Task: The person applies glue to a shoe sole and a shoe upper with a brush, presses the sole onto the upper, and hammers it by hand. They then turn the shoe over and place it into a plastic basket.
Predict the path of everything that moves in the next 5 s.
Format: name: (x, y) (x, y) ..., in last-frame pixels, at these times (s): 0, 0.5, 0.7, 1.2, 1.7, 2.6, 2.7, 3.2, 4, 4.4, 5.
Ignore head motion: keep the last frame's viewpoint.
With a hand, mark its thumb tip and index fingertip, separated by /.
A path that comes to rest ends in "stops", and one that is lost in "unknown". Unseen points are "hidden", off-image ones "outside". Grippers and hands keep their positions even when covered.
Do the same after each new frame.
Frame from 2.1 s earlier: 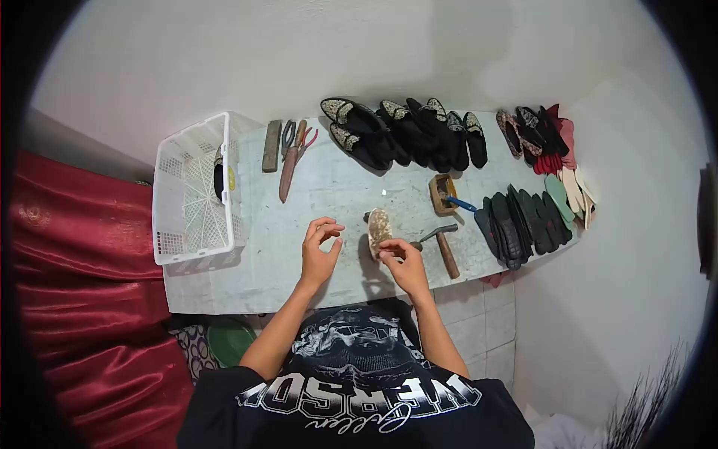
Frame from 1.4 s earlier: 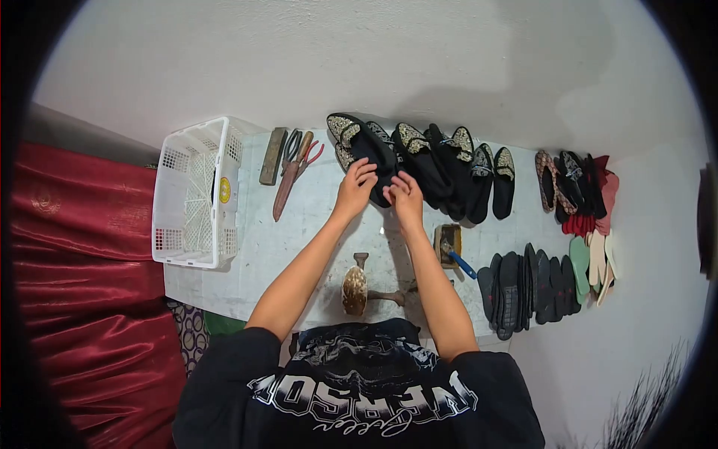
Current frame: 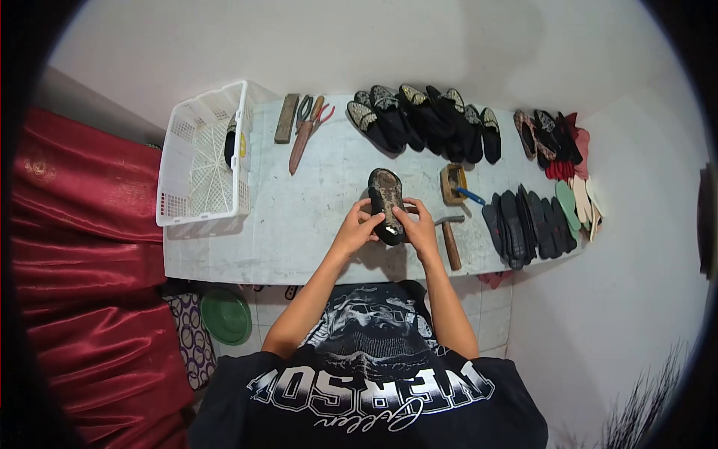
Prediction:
black loafer with gold embroidered toe: (386, 204) (383, 227) stops
left hand: (383, 213)/(370, 201) (376, 261)/(366, 231) (374, 255)/(366, 230) (372, 219)/(367, 207) (376, 217)/(370, 202) (376, 217)/(372, 195) (374, 217)/(367, 197) (373, 248)/(374, 239) (485, 250)/(486, 244) (509, 229)/(500, 226) (508, 226)/(502, 224)
right hand: (396, 208)/(403, 203) (388, 252)/(402, 230) (391, 248)/(405, 229) (398, 222)/(403, 211) (396, 220)/(404, 204) (399, 222)/(401, 203) (399, 222)/(402, 204) (400, 257)/(407, 241) (504, 262)/(508, 253) (519, 260)/(522, 252) (526, 252)/(527, 249)

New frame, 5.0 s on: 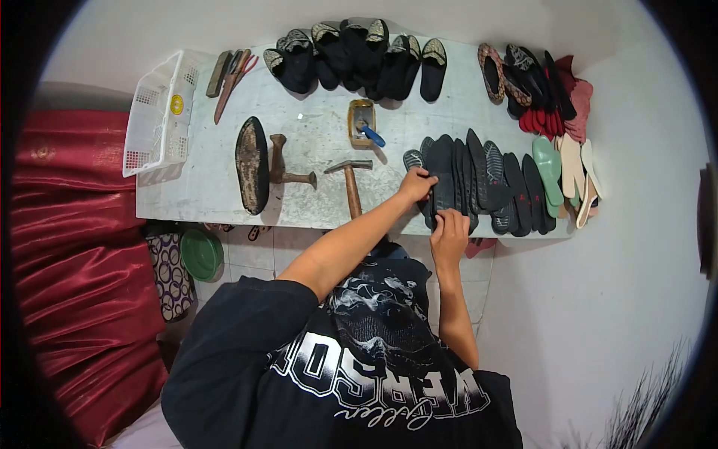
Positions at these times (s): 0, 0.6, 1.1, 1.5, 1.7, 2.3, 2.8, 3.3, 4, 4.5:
black rubber sole with grid pattern: (443, 180) (341, 210) (303, 208) (330, 205) (336, 201) (337, 202) (353, 198) stops
blue-handled glue brush: (371, 135) (371, 135) (371, 135) (371, 135) (371, 135) (371, 135) (370, 129) (369, 123) (371, 105) (369, 123)
wooden-handled hammer: (352, 187) (352, 187) (350, 184) (369, 180) (381, 177) (379, 179) (383, 184) stops
left hand: (434, 180)/(429, 176) (316, 208)/(319, 208) (278, 209)/(274, 201) (304, 207)/(299, 195) (309, 204)/(304, 194) (310, 204)/(304, 193) (337, 171)/(339, 150) (342, 167)/(348, 135) stops
right hand: (439, 217)/(440, 212) (386, 224)/(394, 211) (338, 215)/(331, 195) (369, 212)/(369, 195) (375, 209)/(378, 193) (377, 199)/(386, 184) (360, 130)/(366, 121) (360, 120)/(368, 117) (360, 100)/(368, 100) (363, 122)/(365, 113)

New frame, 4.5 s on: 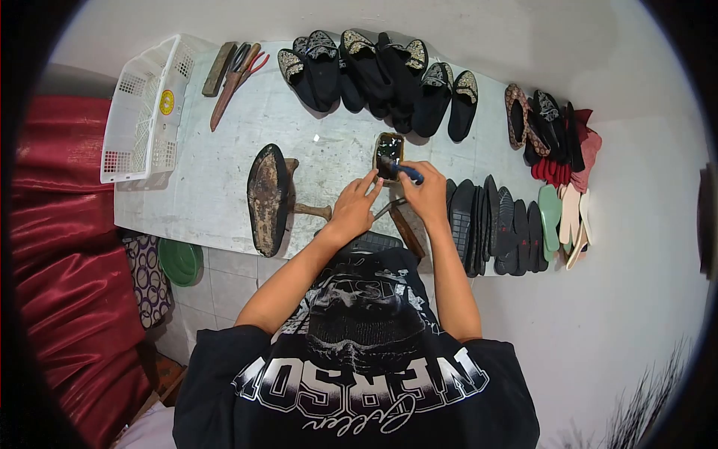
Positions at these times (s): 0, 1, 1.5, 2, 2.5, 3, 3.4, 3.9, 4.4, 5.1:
black rubber sole with grid pattern: (376, 240) (350, 241) (354, 242) (354, 242) (354, 242) (354, 241) (356, 241) stops
blue-handled glue brush: (408, 172) (370, 240) (339, 236) (335, 235) (344, 233) (353, 237) (360, 239) (365, 241) (361, 245) (333, 252)
left hand: (366, 211)/(379, 180) (323, 254)/(326, 237) (308, 247)/(310, 227) (306, 248)/(310, 227) (307, 248)/(312, 225) (308, 250)/(316, 231) (308, 252)/(317, 232) stops
right hand: (406, 172)/(407, 162) (367, 240)/(370, 235) (331, 237)/(335, 234) (328, 238)/(332, 233) (338, 236)/(342, 231) (343, 238)/(348, 235) (352, 237)/(357, 234) (356, 240)/(361, 236) (354, 245)/(359, 241) (323, 254)/(327, 248)

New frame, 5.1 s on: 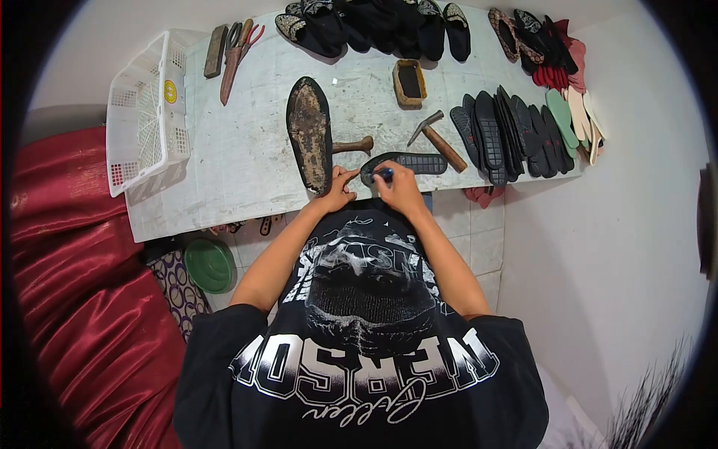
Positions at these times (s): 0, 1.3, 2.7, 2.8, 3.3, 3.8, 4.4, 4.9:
blue-handled glue brush: (384, 174) (398, 167) (414, 158) (415, 154) (419, 149) (409, 166) (412, 176) (420, 178)
right hand: (377, 176)/(378, 170) (394, 166)/(398, 158) (406, 159)/(410, 156) (405, 155)/(411, 153) (411, 150)/(416, 149) (404, 164)/(409, 159) (409, 176)/(413, 171) (414, 177)/(418, 174)

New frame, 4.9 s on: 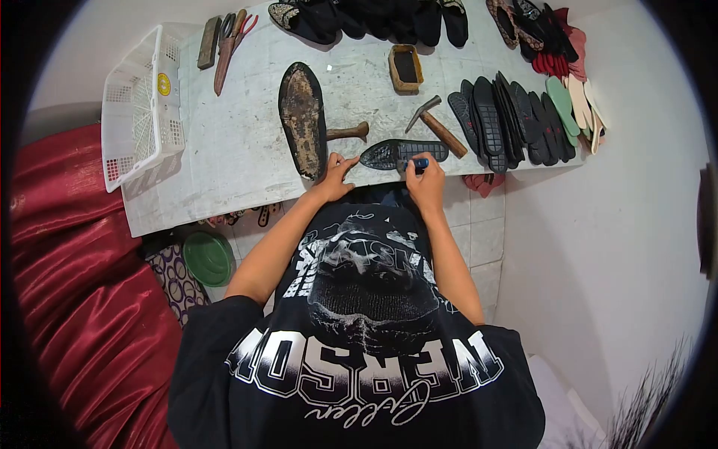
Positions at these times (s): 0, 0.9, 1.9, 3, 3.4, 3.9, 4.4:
black rubber sole with grid pattern: (403, 153) (404, 152) (381, 165) stops
blue-handled glue brush: (417, 164) (396, 161) (388, 164) (407, 151) (384, 157) (421, 152) (434, 149)
left hand: (351, 186)/(359, 156) (360, 163)/(360, 158) (338, 179)/(337, 182) stops
right hand: (411, 162)/(415, 159) (390, 164)/(395, 158) (380, 165)/(383, 161) (410, 156)/(403, 149) (390, 163)/(378, 154) (420, 155)/(417, 148) (429, 151)/(430, 145)

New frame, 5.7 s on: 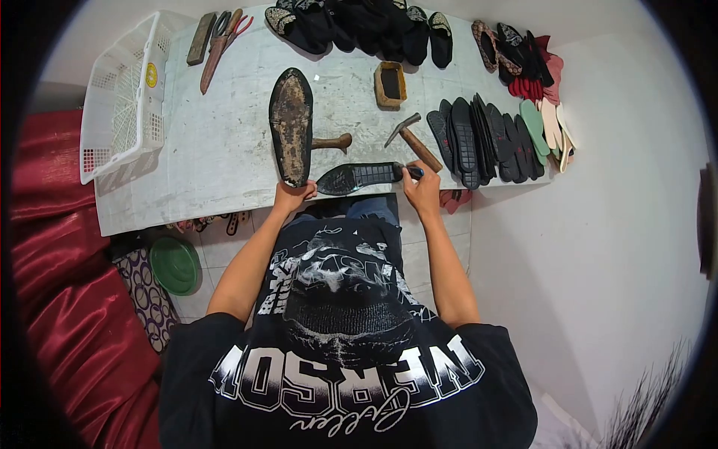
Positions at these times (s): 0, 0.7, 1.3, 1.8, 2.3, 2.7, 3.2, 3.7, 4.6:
blue-handled glue brush: (414, 172) (417, 173) (425, 173) (426, 170) (419, 173) (389, 177) (388, 179) (379, 179) (425, 169)
right hand: (405, 170)/(410, 170) (408, 169)/(412, 170) (418, 170)/(422, 169) (420, 166)/(426, 165) (408, 166)/(421, 173) (382, 174)/(394, 175) (378, 175)/(389, 178) (370, 175)/(383, 177) (416, 164)/(427, 169)

